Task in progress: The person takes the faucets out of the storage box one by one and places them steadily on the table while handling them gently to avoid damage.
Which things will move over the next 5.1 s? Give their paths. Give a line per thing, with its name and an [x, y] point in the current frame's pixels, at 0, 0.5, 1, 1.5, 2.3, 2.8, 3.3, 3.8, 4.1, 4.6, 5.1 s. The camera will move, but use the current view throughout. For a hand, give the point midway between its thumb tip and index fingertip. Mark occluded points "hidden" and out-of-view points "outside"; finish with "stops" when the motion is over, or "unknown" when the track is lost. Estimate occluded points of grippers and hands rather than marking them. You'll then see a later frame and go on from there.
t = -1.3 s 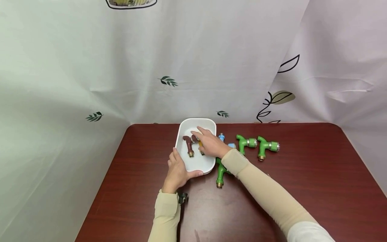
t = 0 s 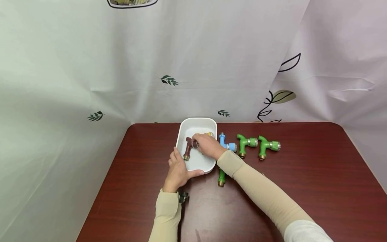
brown faucet: [189, 146] [190, 147] [191, 147] [191, 146] [196, 144] [199, 145] [207, 146] [215, 150] [220, 153] [230, 161] [236, 166]
right hand: [192, 146] [192, 145] [194, 145] [194, 144] [201, 143] [205, 146] [213, 148] [222, 151] [228, 154] [239, 162] [246, 167]

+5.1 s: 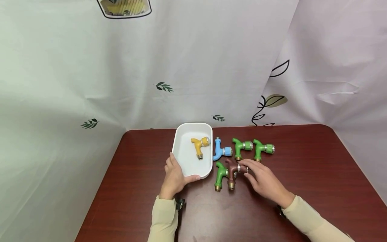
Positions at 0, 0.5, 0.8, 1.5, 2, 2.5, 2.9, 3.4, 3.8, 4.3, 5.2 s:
brown faucet: [232, 169] [240, 171] [241, 173] [240, 176] [239, 176] [239, 176] stops
right hand: [241, 170] [249, 172] [252, 174] [250, 177] [250, 177] [250, 177] [250, 175] [241, 164] [232, 155] [218, 145] [202, 143]

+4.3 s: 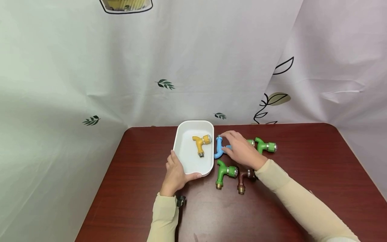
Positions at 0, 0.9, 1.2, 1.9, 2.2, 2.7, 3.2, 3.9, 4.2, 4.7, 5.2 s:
yellow faucet: [200, 142] [200, 142] [200, 142] [200, 142] [200, 142] [199, 145] [198, 143] [199, 140] [204, 140] [215, 142] [230, 145]
right hand: [219, 143] [204, 141] [200, 142] [200, 143] [200, 141] [200, 140] [200, 140] [201, 139] [206, 140] [218, 143] [234, 147]

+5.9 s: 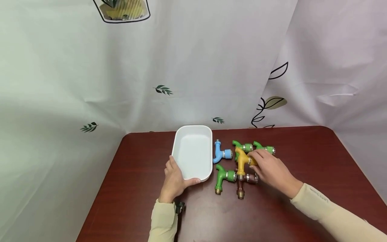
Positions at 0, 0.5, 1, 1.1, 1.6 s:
yellow faucet: [243, 159] [255, 166] [260, 172] [262, 174] hidden
right hand: [248, 163] [260, 170] [266, 176] [268, 177] unknown

